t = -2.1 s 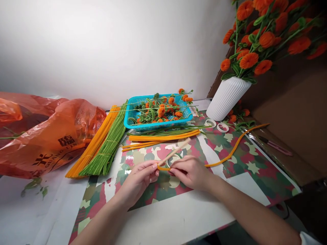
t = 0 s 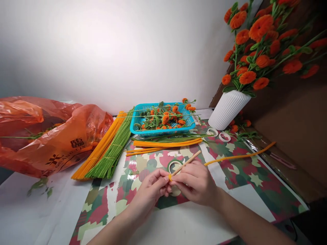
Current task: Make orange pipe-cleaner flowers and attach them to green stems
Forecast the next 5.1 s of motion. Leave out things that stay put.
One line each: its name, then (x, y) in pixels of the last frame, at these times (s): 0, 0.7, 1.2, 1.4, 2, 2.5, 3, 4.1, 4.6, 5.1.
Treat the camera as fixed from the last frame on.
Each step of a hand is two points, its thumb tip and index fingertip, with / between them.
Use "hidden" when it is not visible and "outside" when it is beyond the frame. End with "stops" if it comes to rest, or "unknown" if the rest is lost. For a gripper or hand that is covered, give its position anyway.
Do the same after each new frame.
orange pipe cleaner: (220, 160) (220, 159) (216, 156) (215, 159) (216, 158) (211, 155) (200, 150) (199, 158) (204, 158) (207, 157)
wooden stick: (185, 164) (196, 205) (186, 172) (183, 163) (187, 175) (188, 180) (190, 186) (184, 187) (171, 170) (183, 191)
left hand: (172, 175)/(169, 180) (172, 187)/(171, 194) (169, 181)/(168, 188) (169, 181)/(165, 190) (168, 181)/(162, 198) (169, 179)/(161, 191) (168, 182)/(159, 199) (167, 181)/(154, 198) (162, 171)/(151, 186) (164, 184)/(153, 196)
right hand: (175, 180)/(175, 184) (175, 185)/(180, 189) (175, 175)/(176, 183) (176, 175)/(173, 180) (171, 184)/(174, 188) (176, 176)/(177, 181) (174, 186)/(176, 192) (178, 189)/(177, 194) (176, 171)/(174, 174) (176, 180)/(181, 182)

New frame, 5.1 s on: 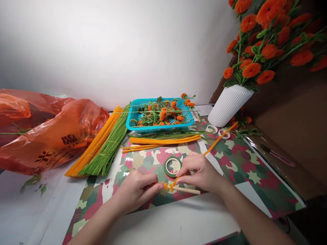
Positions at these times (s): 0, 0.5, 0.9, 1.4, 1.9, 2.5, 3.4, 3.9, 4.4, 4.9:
orange pipe cleaner: (204, 154) (202, 157) (171, 181) (169, 166) (174, 184) (171, 163) (168, 162) (171, 176) (168, 159) (168, 160)
wooden stick: (179, 189) (171, 165) (168, 181) (166, 167) (180, 183) (170, 164) (165, 164) (165, 176) (161, 162) (162, 163)
left hand: (160, 182)/(148, 194) (156, 167)/(145, 184) (157, 178)/(143, 188) (156, 168)/(145, 183) (158, 178)/(146, 192) (155, 167)/(145, 183) (152, 166)/(141, 182) (151, 174)/(140, 187) (150, 165)/(143, 182) (148, 166)/(141, 183)
right hand: (172, 179)/(177, 181) (174, 173)/(171, 174) (172, 176)/(175, 179) (176, 165)/(172, 167) (177, 180)/(181, 180) (179, 164)/(179, 170) (179, 163)/(177, 167) (178, 171)/(180, 174) (179, 161)/(175, 160) (178, 164)/(176, 164)

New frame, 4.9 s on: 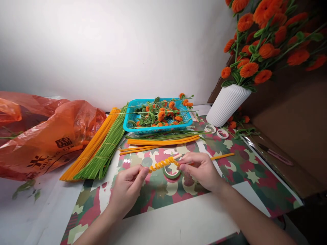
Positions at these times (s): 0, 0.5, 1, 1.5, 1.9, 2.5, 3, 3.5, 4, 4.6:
orange pipe cleaner: (167, 162) (169, 175) (169, 162) (171, 166) (172, 168) (169, 170) (167, 169) (169, 170) (171, 172) (166, 177)
wooden stick: (160, 165) (162, 175) (164, 164) (164, 169) (166, 170) (162, 172) (162, 171) (163, 172) (175, 170) (179, 173)
left hand: (146, 168)/(140, 185) (149, 173)/(141, 185) (152, 169)/(146, 185) (156, 172)/(149, 182) (156, 174)/(148, 183) (154, 175)/(145, 183) (152, 176)/(144, 183) (150, 174)/(146, 184) (155, 175)/(152, 190) (163, 177)/(163, 181)
right hand: (177, 165)/(175, 165) (181, 166)/(181, 172) (181, 158)/(179, 160) (179, 158)/(185, 163) (180, 165)/(181, 160) (176, 168)/(180, 168) (178, 164)/(178, 165) (179, 165)/(187, 176) (175, 170)/(180, 179) (165, 182)/(176, 186)

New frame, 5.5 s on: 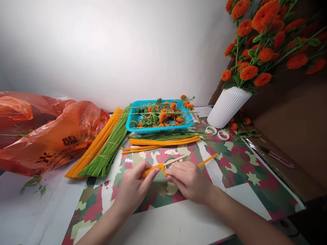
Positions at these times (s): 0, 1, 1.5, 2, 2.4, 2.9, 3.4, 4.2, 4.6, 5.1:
orange pipe cleaner: (160, 167) (162, 174) (162, 176) (162, 172) (161, 171) (160, 172) (156, 170) (159, 168) (158, 173) (160, 166)
wooden stick: (167, 163) (164, 174) (165, 176) (165, 172) (164, 171) (163, 172) (159, 169) (161, 167) (159, 173) (160, 166)
left hand: (156, 168)/(149, 179) (157, 175)/(148, 184) (157, 176)/(143, 188) (156, 174)/(142, 186) (155, 172)/(140, 184) (151, 173)/(138, 185) (149, 169)/(140, 185) (152, 170)/(142, 186) (150, 174)/(135, 184) (153, 167)/(143, 184)
right hand: (169, 175)/(166, 179) (168, 176)/(174, 182) (173, 169)/(181, 179) (174, 168)/(179, 176) (176, 165)/(182, 174) (178, 164)/(179, 170) (177, 170)/(176, 180) (181, 163)/(181, 166) (177, 167)/(179, 169) (182, 161)/(181, 163)

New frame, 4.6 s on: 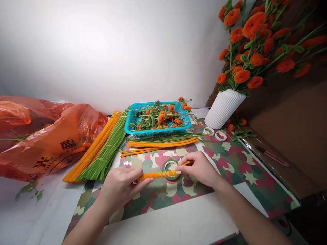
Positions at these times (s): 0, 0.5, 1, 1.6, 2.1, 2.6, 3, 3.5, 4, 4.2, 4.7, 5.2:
orange pipe cleaner: (157, 175) (159, 167) (160, 167) (158, 175) (160, 178) (159, 169) (161, 169) (162, 175) (167, 180) (168, 182) (167, 176) (174, 169)
wooden stick: (158, 175) (159, 167) (160, 166) (165, 172) (165, 178) (164, 167) (167, 165) (168, 173) (173, 175) (173, 178) (173, 170) (179, 167)
left hand: (149, 176)/(134, 186) (152, 169)/(142, 186) (153, 170)/(144, 188) (155, 174)/(143, 190) (157, 179)/(143, 187) (157, 171)/(142, 186) (160, 169)/(147, 186) (161, 173)/(145, 189) (163, 179)/(150, 196) (164, 180)/(150, 201) (160, 179)/(157, 196) (170, 170)/(176, 173)
right hand: (176, 168)/(178, 170) (180, 162)/(180, 164) (180, 159)/(184, 155) (169, 178)/(173, 170) (176, 172)/(173, 167) (176, 164)/(180, 169) (174, 162)/(190, 169) (173, 172)/(174, 172) (174, 175)/(176, 177) (174, 176)/(177, 180) (179, 164)/(176, 166) (182, 167)/(177, 171)

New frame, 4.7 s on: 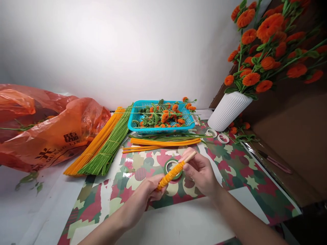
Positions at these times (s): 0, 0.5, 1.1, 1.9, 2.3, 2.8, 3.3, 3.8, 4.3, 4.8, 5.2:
orange pipe cleaner: (171, 176) (178, 168) (178, 170) (177, 171) (174, 172) (175, 173) (175, 171) (176, 171) (178, 171) (181, 171) (169, 155)
wooden stick: (177, 169) (183, 167) (182, 168) (184, 166) (180, 169) (181, 171) (180, 168) (180, 167) (180, 167) (179, 167) (155, 145)
left hand: (163, 177)/(159, 195) (172, 169)/(178, 173) (167, 175)/(171, 167) (167, 177)/(172, 173) (167, 178)/(172, 173) (168, 178)/(172, 174) (168, 178)/(171, 174) (186, 165)/(192, 156) (192, 152)/(187, 170) (188, 140)/(184, 160) (117, 99)/(117, 122)
right hand: (184, 164)/(180, 166) (187, 167)/(181, 171) (184, 168)/(180, 172) (181, 171)/(180, 174) (178, 173)/(175, 176) (175, 175)/(173, 178) (176, 175)/(176, 177) (176, 175)/(179, 178) (177, 172)/(178, 176) (188, 159)/(184, 157) (176, 179)/(173, 157)

